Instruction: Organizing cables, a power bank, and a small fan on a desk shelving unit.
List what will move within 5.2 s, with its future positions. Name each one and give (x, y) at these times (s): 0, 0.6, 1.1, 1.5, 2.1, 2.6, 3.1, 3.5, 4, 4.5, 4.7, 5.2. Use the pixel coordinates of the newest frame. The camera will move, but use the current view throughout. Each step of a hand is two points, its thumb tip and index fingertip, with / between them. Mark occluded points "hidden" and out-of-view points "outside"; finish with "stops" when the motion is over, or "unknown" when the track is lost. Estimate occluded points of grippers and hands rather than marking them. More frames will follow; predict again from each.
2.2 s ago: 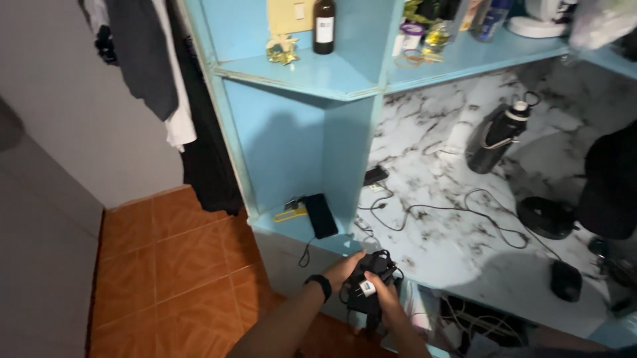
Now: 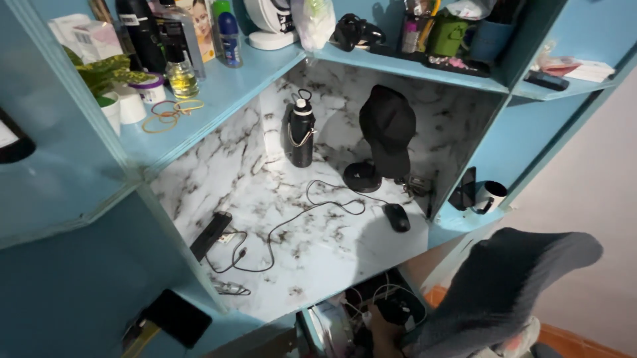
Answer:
bundle of black cables with charger: hidden (376, 338) (374, 325) (380, 310) (360, 281) (375, 309) (387, 317) (379, 320) (371, 321) stops

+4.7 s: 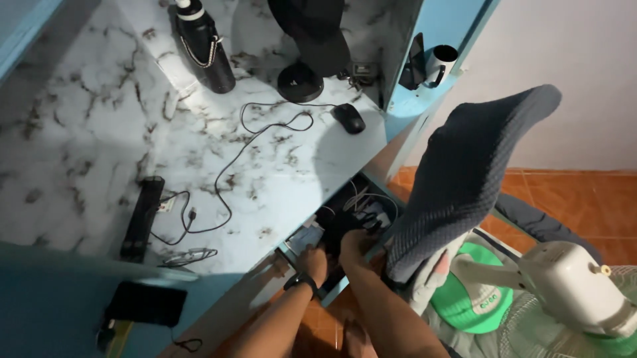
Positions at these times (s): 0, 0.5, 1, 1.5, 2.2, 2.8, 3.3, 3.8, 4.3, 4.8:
light blue desk drawer: (340, 236) (340, 236) (337, 237) (335, 229) (323, 216) (320, 228) stops
left hand: (321, 254)/(320, 250) (335, 260)/(330, 235) (340, 257)/(340, 236) (315, 250)/(310, 252) (284, 238)/(276, 223) (244, 223)/(228, 211) (171, 245)/(140, 202) (486, 328)/(469, 277) outside outside/(509, 327)
right hand: (363, 253)/(359, 244) (351, 234)/(345, 238) (356, 267)/(362, 271) (337, 259)/(336, 260) (308, 241)/(309, 224) (272, 213)/(276, 197) (293, 186)/(293, 147) (553, 344)/(566, 309) outside outside

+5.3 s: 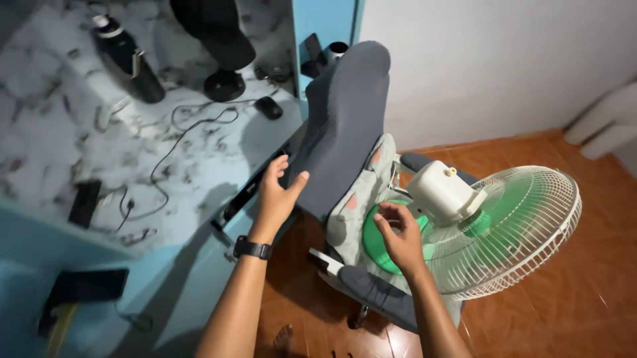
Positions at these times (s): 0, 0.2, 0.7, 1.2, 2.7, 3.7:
gray office chair with cushion: (360, 189) (360, 186) (366, 184) (366, 182) (357, 180) (376, 205)
left hand: (304, 174)/(286, 156) (318, 165)/(300, 143) (326, 163)/(310, 142) (310, 162)/(309, 153) (322, 199)/(303, 184) (313, 100)/(309, 96)
right hand: (378, 217)/(381, 207) (365, 215)/(370, 205) (354, 207)/(362, 197) (353, 196)/(359, 185) (348, 175)/(356, 161) (374, 171)/(383, 166)

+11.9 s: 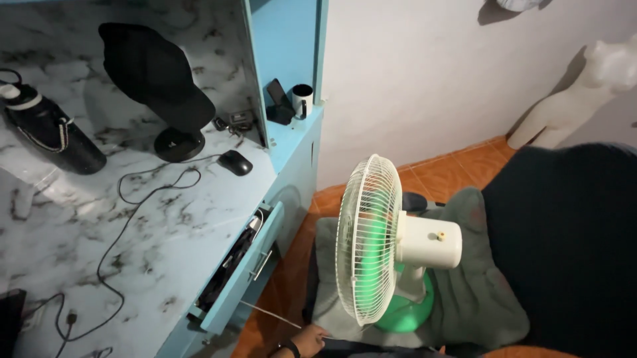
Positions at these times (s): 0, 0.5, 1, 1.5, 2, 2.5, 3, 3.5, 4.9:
white and green electric fan: (390, 244) (390, 244) (390, 244) (386, 257) (410, 226) (411, 240) (423, 241) (424, 239) (456, 244)
left hand: (325, 341)/(331, 337) outside/(309, 353) outside/(303, 346) (296, 275)/(297, 267) (278, 306)/(279, 305) (301, 302)/(303, 301) (324, 324)/(325, 319) (316, 268)/(314, 261) (352, 190)/(346, 172)

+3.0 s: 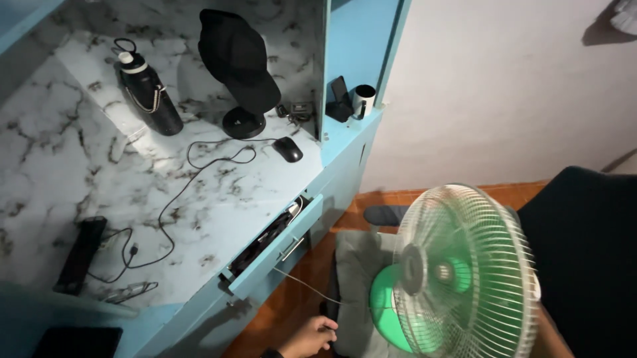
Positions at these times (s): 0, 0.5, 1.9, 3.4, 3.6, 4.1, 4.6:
gray office chair with cushion: (542, 278) (542, 278) (542, 278) (542, 278) (542, 278) (542, 278) (528, 259)
white and green electric fan: (458, 276) (458, 275) (470, 297) stops
left hand: (335, 333)/(337, 328) (337, 276)/(337, 268) (382, 211)/(381, 191) (375, 269)/(374, 233) (390, 260)/(389, 220) (401, 258)/(399, 217) (388, 262)/(383, 225)
right hand: (498, 257)/(494, 259) (510, 258)/(501, 264) (468, 273)/(493, 241) unknown

